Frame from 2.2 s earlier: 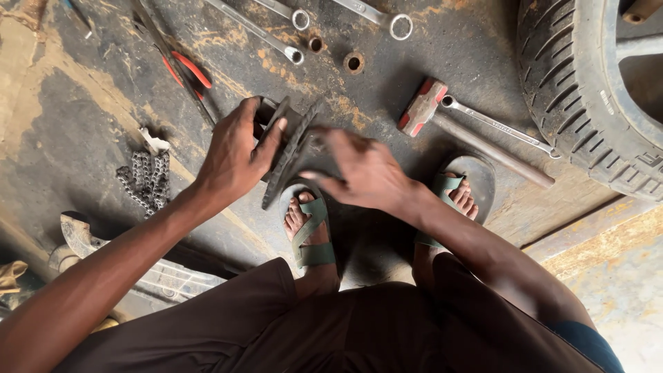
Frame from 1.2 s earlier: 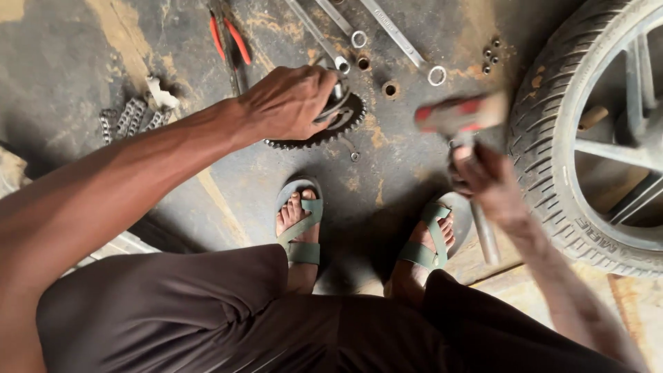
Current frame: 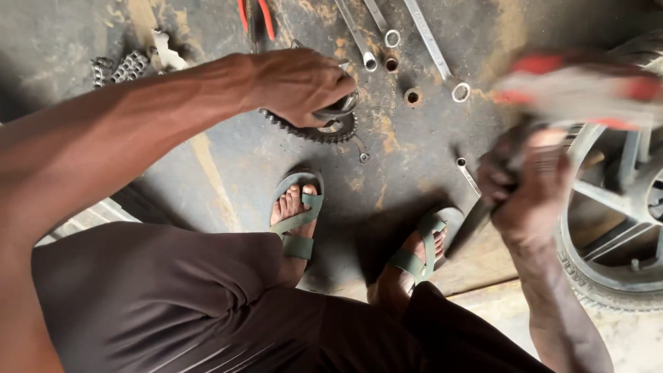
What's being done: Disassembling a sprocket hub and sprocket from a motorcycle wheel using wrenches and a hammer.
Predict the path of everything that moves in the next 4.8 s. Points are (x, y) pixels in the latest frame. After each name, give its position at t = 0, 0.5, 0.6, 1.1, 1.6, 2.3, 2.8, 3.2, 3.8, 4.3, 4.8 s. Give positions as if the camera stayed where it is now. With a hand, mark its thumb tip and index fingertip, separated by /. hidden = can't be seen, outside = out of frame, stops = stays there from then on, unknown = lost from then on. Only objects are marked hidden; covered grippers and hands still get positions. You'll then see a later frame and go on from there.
round metal sprocket hub with studs: (317, 93) (313, 92) (321, 93) (318, 92) (298, 80) (315, 98) (307, 105) (313, 95) (327, 100) stops
dark toothed sprocket: (309, 110) (303, 113) (310, 111) (308, 111) (300, 108) (322, 109) (304, 117) (309, 104) (322, 120) stops
red-headed hammer with metal handle: (549, 126) (524, 129) (568, 119) (557, 109) (451, 171) (431, 172) (409, 176) (402, 175) (475, 143) (459, 141) (453, 138)
left hand: (326, 123)/(328, 93) (323, 124)/(322, 95) (329, 126)/(331, 92) (326, 120)/(328, 88) (316, 97)/(306, 63) (332, 126)/(328, 80) (295, 114)/(315, 103) (317, 116)/(319, 103) (358, 110)/(322, 110) (354, 116)/(324, 109) (351, 106)/(321, 105)
right hand: (523, 157)/(501, 166) (514, 149)/(484, 158) (516, 147)/(495, 154) (518, 139)/(497, 145) (442, 168)/(440, 189) (430, 165)/(426, 191) (401, 175)/(406, 195) (394, 175)/(398, 192) (466, 148)/(445, 168) (445, 147)/(432, 161) (426, 145)/(415, 166)

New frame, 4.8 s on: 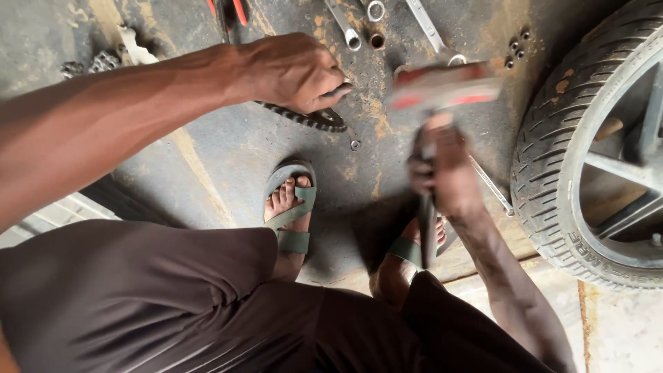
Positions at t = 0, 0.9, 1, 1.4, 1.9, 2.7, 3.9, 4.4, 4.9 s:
round metal sprocket hub with studs: (307, 82) (301, 77) (302, 69) (312, 73) (308, 72) (263, 88) (139, 100) (174, 239) (93, 202)
dark toothed sprocket: (300, 107) (304, 107) (308, 103) (328, 98) (351, 110) (413, 155) (415, 175) (339, 165) (197, 157)
red-headed hammer with metal handle: (439, 128) (421, 167) (423, 166) (427, 175) stops
left hand: (333, 94)/(302, 93) (343, 67)/(314, 74) (348, 55)/(316, 68) (359, 39)/(312, 57) (344, 33)/(315, 53) (279, 33)/(265, 53) (114, 64)/(121, 76) (117, 251)/(153, 224) (17, 227)/(52, 190)
right hand: (412, 135)/(401, 156) (415, 165)/(423, 163) (414, 163)/(423, 159) (319, 141)/(369, 91) (332, 134)/(374, 83) (389, 168)/(411, 124) (423, 197)/(428, 152) (345, 199)/(339, 123) (214, 190)/(197, 133)

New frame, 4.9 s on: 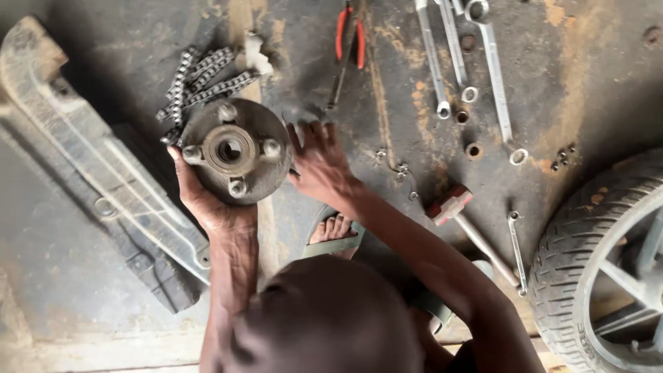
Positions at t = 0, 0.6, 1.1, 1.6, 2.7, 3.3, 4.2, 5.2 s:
round metal sprocket hub with studs: (233, 151) (383, 172) (462, 213) (496, 212) (526, 173) (516, 195) (508, 208) (499, 221)
dark toothed sprocket: (290, 145) (270, 53) stops
left hand: (169, 153)/(199, 132) (349, 138)/(371, 141) (450, 177)/(456, 192) (453, 176)/(448, 187) (321, 106)/(278, 76) (341, 101)/(302, 67) (346, 95)/(307, 61) (376, 113)/(348, 71)
right hand: (291, 177)/(296, 126) (486, 223)/(490, 179) (467, 238)/(478, 178) (497, 230)/(502, 200) (520, 190)/(552, 173) (510, 210)/(542, 195) (506, 222)/(540, 208) (497, 235)/(532, 217)

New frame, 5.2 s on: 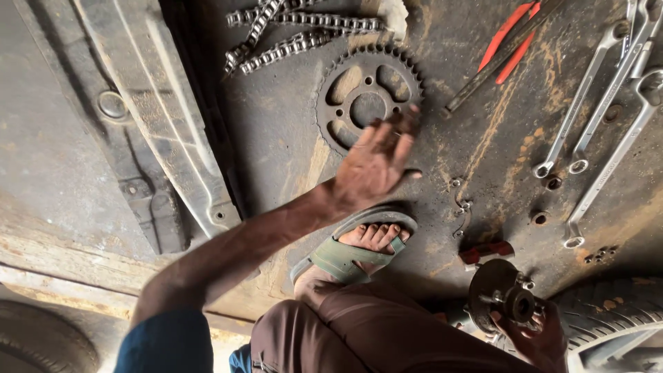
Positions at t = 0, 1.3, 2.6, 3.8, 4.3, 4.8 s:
round metal sprocket hub with studs: (501, 297) (493, 306) (478, 315) (475, 317) (472, 319) (467, 320)
left hand: (428, 170)/(416, 117) (427, 150)/(406, 79) (412, 156)/(423, 106) (403, 143)/(403, 82) (416, 149)/(416, 98) (397, 158)/(423, 104)
right hand: (498, 315)/(535, 302) (488, 326)/(520, 306) (474, 334)/(505, 315) (473, 338)/(499, 315) (470, 332)/(496, 312) (465, 340)/(492, 320)

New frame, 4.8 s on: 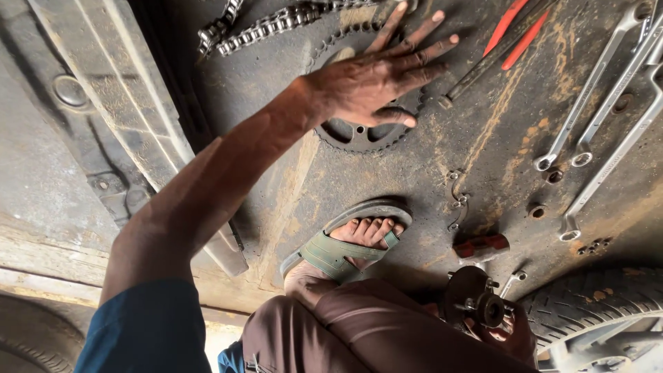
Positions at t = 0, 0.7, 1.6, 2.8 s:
round metal sprocket hub with studs: (474, 303) (466, 294) (470, 324) (475, 327)
left hand: (415, 129)/(448, 69) (447, 150)/(508, 100) (436, 127)/(470, 65) (505, 295)/(513, 258)
right hand: (470, 322)/(501, 304) (461, 335)/(487, 311) (467, 336)/(493, 317) (471, 345)/(498, 315)

